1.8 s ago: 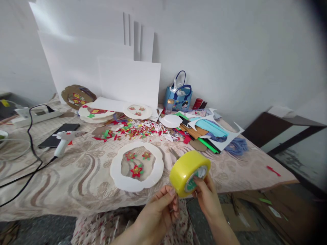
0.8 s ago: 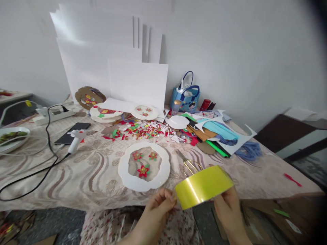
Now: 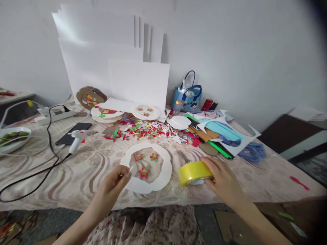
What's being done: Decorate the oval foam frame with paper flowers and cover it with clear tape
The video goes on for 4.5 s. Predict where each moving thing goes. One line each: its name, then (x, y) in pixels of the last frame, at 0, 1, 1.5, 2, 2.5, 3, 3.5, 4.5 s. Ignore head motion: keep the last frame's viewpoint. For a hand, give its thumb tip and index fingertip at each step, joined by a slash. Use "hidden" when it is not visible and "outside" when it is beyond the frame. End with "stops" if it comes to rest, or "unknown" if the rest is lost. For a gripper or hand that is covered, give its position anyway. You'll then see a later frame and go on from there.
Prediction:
yellowish roll of clear tape: (196, 174) (203, 159) (198, 162) (197, 162) (195, 162) (196, 164) stops
left hand: (132, 174)/(126, 183) (109, 159)/(108, 162) (113, 161)/(109, 168) (115, 163)/(110, 170) (116, 163)/(110, 171) (116, 164)/(112, 172) stops
right hand: (209, 173)/(200, 158) (205, 160)/(205, 147) (197, 158)/(194, 155) (195, 159)/(189, 154) (194, 158)/(186, 154) stops

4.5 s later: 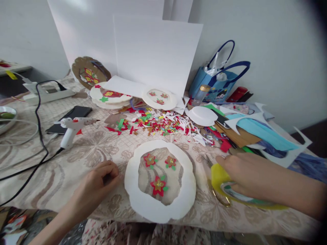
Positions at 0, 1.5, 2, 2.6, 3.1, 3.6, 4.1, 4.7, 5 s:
yellowish roll of clear tape: (241, 189) (234, 189) (241, 190) (239, 191) (243, 192) (247, 194) (264, 196) (268, 198) (271, 180)
left hand: (122, 175)/(115, 185) (124, 189)/(127, 168) (143, 204)/(143, 171) (210, 228)/(194, 181) (137, 208)/(141, 178) (203, 195)/(202, 164) (244, 197)/(241, 171) (262, 203)/(251, 181) (260, 179)/(243, 167)
right hand: (238, 179)/(218, 165) (224, 176)/(215, 176) (229, 179)/(217, 173) (227, 180)/(218, 175) (233, 182)/(220, 173) (238, 185)/(221, 169) (278, 181)/(253, 155) (260, 175)/(246, 170) (234, 186)/(228, 177)

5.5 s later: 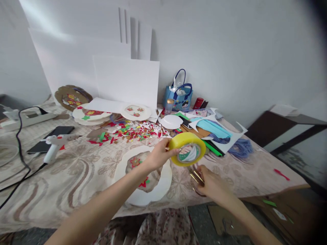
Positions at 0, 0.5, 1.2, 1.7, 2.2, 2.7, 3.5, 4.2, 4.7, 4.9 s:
yellowish roll of clear tape: (187, 150) (190, 151) (189, 152) (189, 154) (188, 151) (183, 142) (226, 169) (225, 172) (227, 173) (227, 173)
white oval foam frame with three red flowers: (143, 174) (143, 174) (143, 174) (143, 174) (143, 174) (143, 174) (143, 174) (143, 174) (151, 168) (150, 167)
gold-handled scissors: (196, 176) (203, 209) (189, 201) (185, 193) (186, 193) (186, 181) stops
left hand: (181, 150)/(177, 146) (185, 151)/(181, 147) (185, 153)/(181, 149) (185, 155)/(181, 150) (184, 152)/(180, 147) (180, 141)/(177, 140) (132, 171)/(136, 165) (122, 204)/(129, 195) (142, 192)/(142, 185) (144, 187)/(144, 182)
right hand: (198, 182)/(197, 174) (198, 209)/(207, 212) (185, 198)/(187, 199) (181, 192)/(185, 193) (183, 190)/(185, 189) (195, 169)/(194, 163) (233, 166)/(231, 165) (232, 167)/(232, 166) (189, 183)/(187, 176) (187, 183)/(187, 177)

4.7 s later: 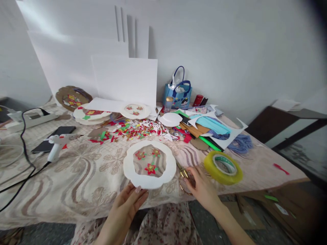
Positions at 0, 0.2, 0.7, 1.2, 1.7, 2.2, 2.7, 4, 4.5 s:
white oval foam frame with three red flowers: (150, 164) (150, 164) (127, 157) (130, 160) (132, 163) (129, 160) (133, 163) stops
gold-handled scissors: (184, 174) (184, 174) (186, 173) (189, 180) stops
left hand: (141, 187)/(141, 180) (144, 182)/(144, 178) (124, 186)/(124, 182) (123, 195)/(120, 188) (121, 197)/(122, 192) (122, 196)/(123, 191) (124, 197)/(126, 189) (121, 193)/(126, 189) (119, 192)/(125, 187)
right hand: (188, 178)/(186, 172) (187, 178)/(186, 172) (187, 177)/(187, 171) (172, 176)/(175, 156) (169, 167)/(170, 151) (168, 165)/(163, 159) (169, 158)/(166, 151) (170, 167)/(167, 158) (167, 168)/(166, 156)

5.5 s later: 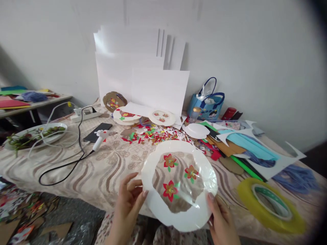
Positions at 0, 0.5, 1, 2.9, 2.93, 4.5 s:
white oval foam frame with three red flowers: (179, 184) (178, 190) (180, 193) (183, 195) (183, 196) (164, 184)
left hand: (146, 190)/(140, 174) (145, 185)/(141, 167) (144, 182)/(144, 170) (150, 185)/(148, 168) (149, 185)/(148, 168) (140, 184)/(132, 170)
right hand: (208, 195)/(201, 190) (208, 201)/(201, 198) (210, 207)/(201, 198) (214, 211)/(204, 206) (214, 211)/(204, 205) (201, 206)/(199, 192)

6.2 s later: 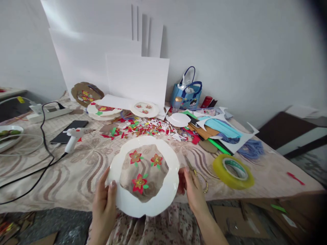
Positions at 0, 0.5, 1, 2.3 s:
white oval foam frame with three red flowers: (144, 175) (145, 174) (145, 174) (151, 165)
left hand: (115, 182)/(108, 170) (116, 184)/(109, 171) (118, 182)/(110, 171) (130, 179)/(130, 169)

